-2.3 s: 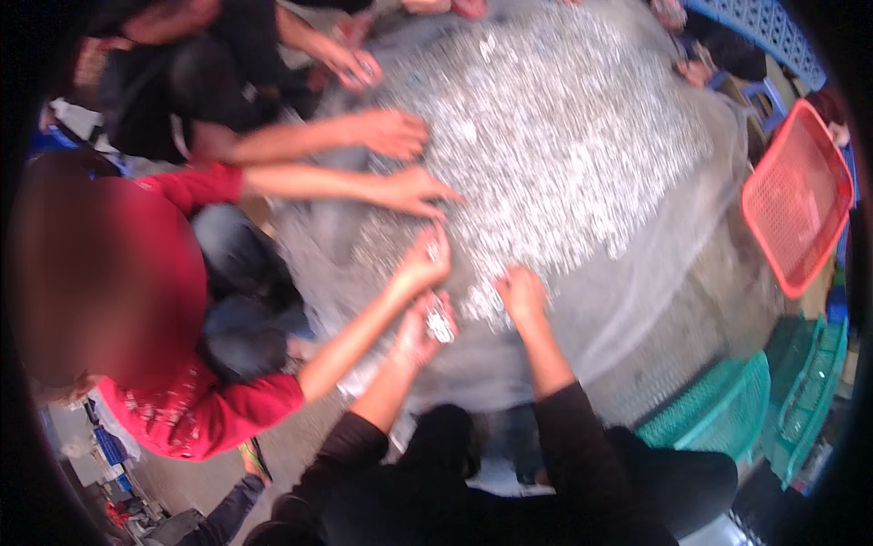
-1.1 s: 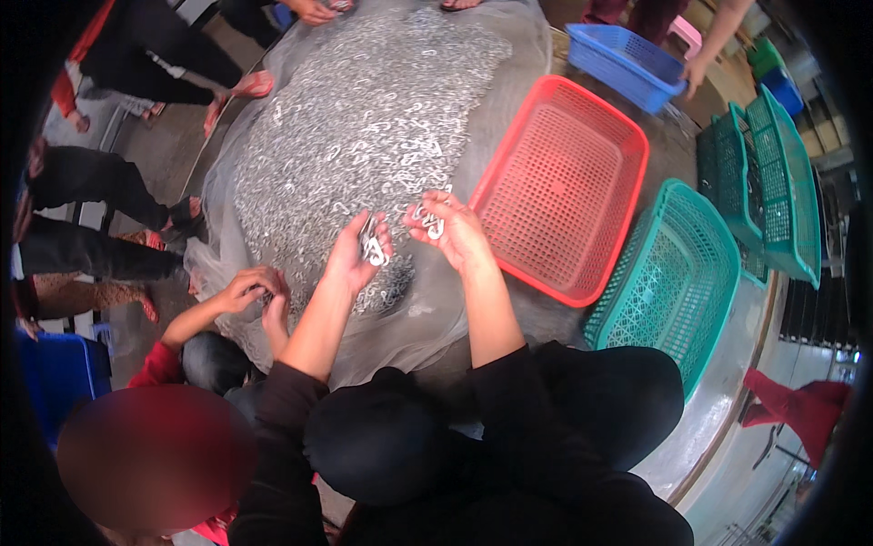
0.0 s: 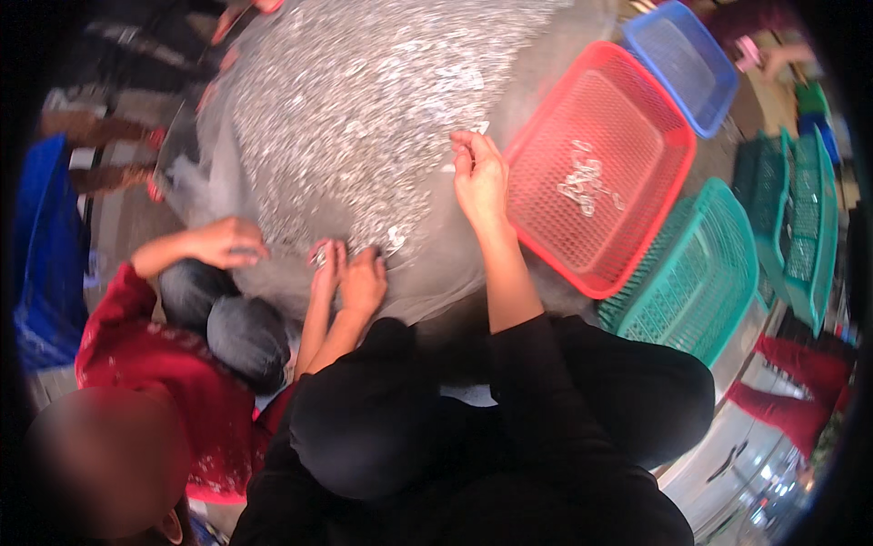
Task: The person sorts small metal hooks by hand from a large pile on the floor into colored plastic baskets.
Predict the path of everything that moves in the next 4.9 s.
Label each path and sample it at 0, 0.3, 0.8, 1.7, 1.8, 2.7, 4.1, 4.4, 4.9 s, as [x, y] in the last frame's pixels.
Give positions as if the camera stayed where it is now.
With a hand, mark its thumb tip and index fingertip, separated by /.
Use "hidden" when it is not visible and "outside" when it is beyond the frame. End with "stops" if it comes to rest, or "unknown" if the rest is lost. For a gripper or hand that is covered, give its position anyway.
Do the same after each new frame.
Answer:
small bunch of metal hooks: hidden hidden hidden hidden hidden hidden [430, 230] [429, 225] [435, 208]
left hand: [379, 261]/[376, 253] [390, 280]/[389, 276] [373, 237]/[371, 231] [382, 241]/[383, 244] [381, 239]/[382, 239] [342, 247]/[341, 236] [398, 241]/[387, 237] [377, 238]/[371, 240] [343, 230]/[346, 233]
right hand: [463, 155]/[458, 144] [401, 232]/[398, 217] [421, 209]/[416, 205] [439, 208]/[441, 196] [443, 204]/[444, 191] [430, 249]/[424, 243] [430, 208]/[427, 210] [419, 227]/[426, 220] [417, 208]/[426, 205]

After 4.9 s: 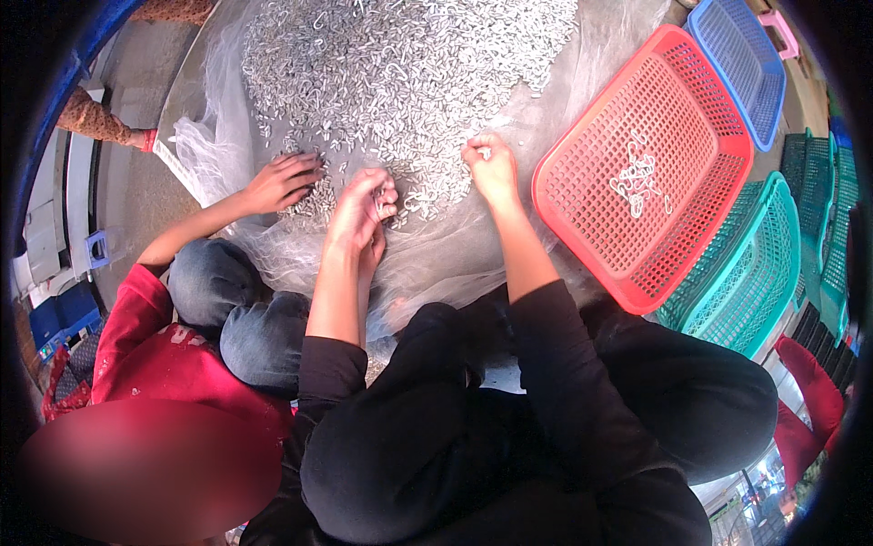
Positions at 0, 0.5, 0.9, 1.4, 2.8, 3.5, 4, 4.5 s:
small bunch of metal hooks: [483, 152] [470, 175] [474, 179] [479, 183] hidden hidden hidden hidden
left hand: [384, 179]/[386, 182] [410, 200]/[405, 197] [412, 204]/[405, 199] [393, 181]/[395, 189] [445, 199]/[436, 174] [398, 247]/[390, 231] [403, 228]/[404, 216] [412, 207]/[412, 187]
right hand: [463, 152]/[471, 149] [469, 154]/[471, 154] [450, 185]/[451, 177] [461, 181]/[460, 178] [469, 184]/[467, 177] [458, 201]/[449, 184] [460, 194]/[454, 185] [467, 201]/[463, 184]

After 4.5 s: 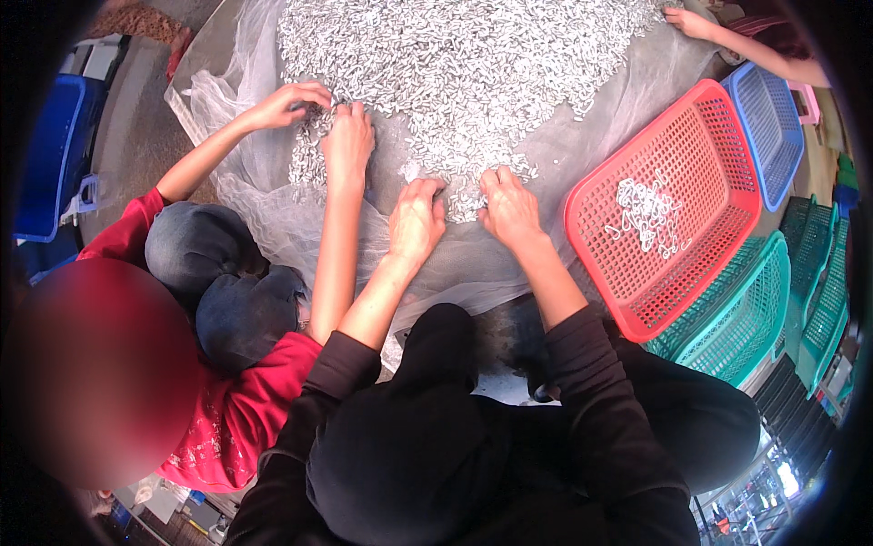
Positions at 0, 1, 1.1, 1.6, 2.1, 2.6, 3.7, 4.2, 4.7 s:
small bunch of metal hooks: hidden hidden hidden hidden hidden hidden [478, 150] [474, 162] [491, 172]
left hand: [435, 203]/[439, 184] [420, 126]/[433, 134] [410, 137]/[426, 148] [445, 137]/[433, 132] [418, 142]/[425, 115] [420, 179]/[406, 155] [410, 171]/[413, 149] [394, 149]/[391, 139] [396, 186]/[399, 182]
right hand: [488, 207]/[489, 190] [465, 154]/[456, 145] [482, 167]/[472, 159] [418, 163]/[426, 154] [468, 118]/[472, 105] [463, 161]/[461, 147] [471, 153]/[472, 151] [482, 147]/[475, 148] [479, 149]/[472, 151]

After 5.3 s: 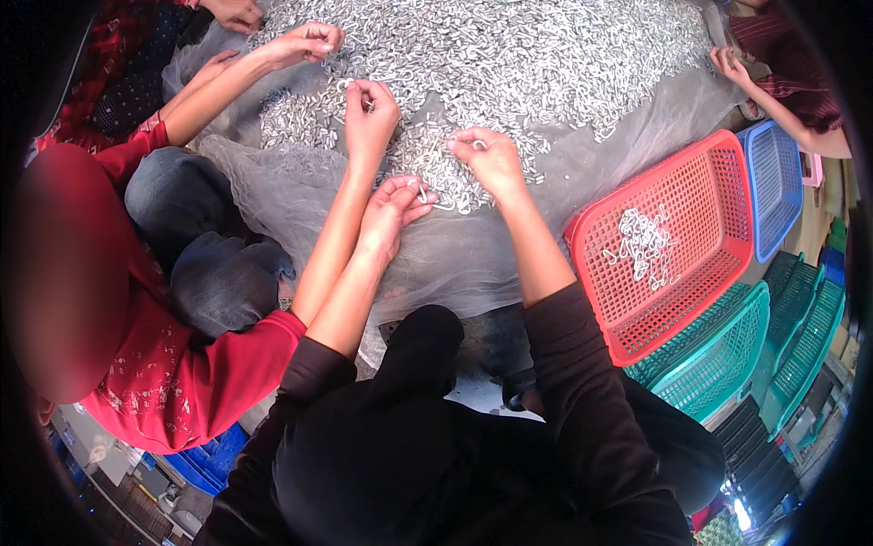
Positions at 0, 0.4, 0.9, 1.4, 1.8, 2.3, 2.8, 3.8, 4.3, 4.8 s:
small bunch of metal hooks: [479, 145] [532, 173] [595, 214] [648, 255] hidden hidden hidden hidden hidden hidden
left hand: [412, 184]/[418, 179] [420, 186]/[429, 188] [425, 195]/[430, 193] [622, 300]/[624, 264] [472, 323]/[479, 291] [428, 326]/[430, 308] [399, 221]/[396, 191] [401, 222]/[403, 211] [405, 231]/[396, 222] [421, 257]/[417, 256]
right hand: [450, 148]/[455, 140] [458, 141]/[453, 146] [441, 158]/[451, 157] [660, 260]/[646, 234] [544, 278]/[533, 268] [433, 297]/[428, 274] [431, 165]/[423, 143] [468, 225]/[464, 215] [484, 229]/[485, 221] [496, 252]/[472, 242]

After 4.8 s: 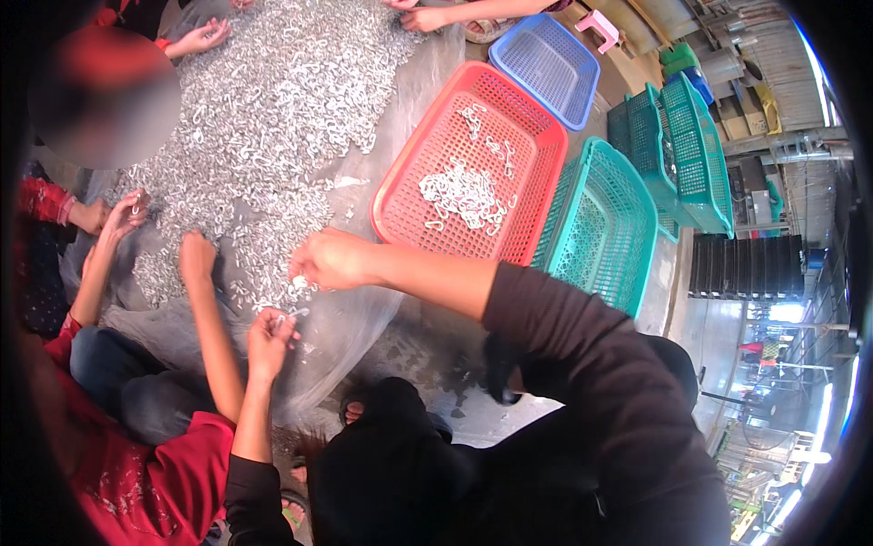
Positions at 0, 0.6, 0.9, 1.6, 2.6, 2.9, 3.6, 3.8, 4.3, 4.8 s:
red plastic basket: [471, 171] [471, 171] [471, 171] [471, 171] [460, 177] [458, 185] [456, 182] [438, 162] [466, 156] [477, 149]
green plastic basket: [603, 229] [597, 245] [586, 262] [654, 317] [669, 198] stops
small blue plastic basket: [546, 70] [546, 70] [546, 70] [546, 70] [562, 71] [589, 100] [608, 70] stops
left hand: [292, 320]/[288, 320] [448, 211]/[445, 182] [451, 171]/[450, 156] [368, 153]/[373, 148] [450, 205]/[437, 197] [457, 278]/[443, 273] [467, 358]/[457, 360] [455, 317]/[444, 321] [441, 243]/[432, 246] [384, 192]/[385, 185]
right hand: [320, 272]/[302, 277] [623, 258]/[647, 240] [641, 299]/[649, 289] [666, 377]/[665, 374] [568, 155]/[556, 137] [591, 174]/[581, 158] [558, 176]/[541, 172] [542, 155]/[527, 153] [549, 142]/[536, 142] [555, 161]/[542, 160]

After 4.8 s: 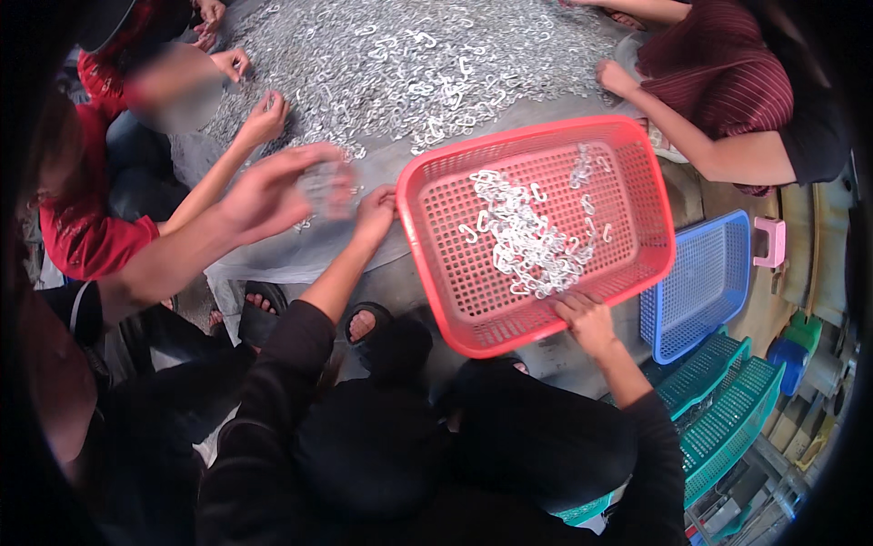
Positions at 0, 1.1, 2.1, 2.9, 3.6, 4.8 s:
red plastic basket: [535, 232] [648, 329] [642, 338] [645, 354] [642, 354] [584, 288]
loose cluster of metal hooks: hidden [525, 231] [513, 228] [542, 252] [499, 252] hidden
left hand: [392, 196]/[401, 192] [513, 208]/[524, 194] [553, 191]/[559, 173] [542, 255]/[550, 213] [538, 285]/[540, 276] [513, 305]/[530, 283]
right hand: [566, 317]/[555, 304] [649, 414]/[648, 405] [640, 419]/[640, 410] [640, 421]/[640, 414] [639, 422]/[638, 413] [620, 391]/[615, 376]

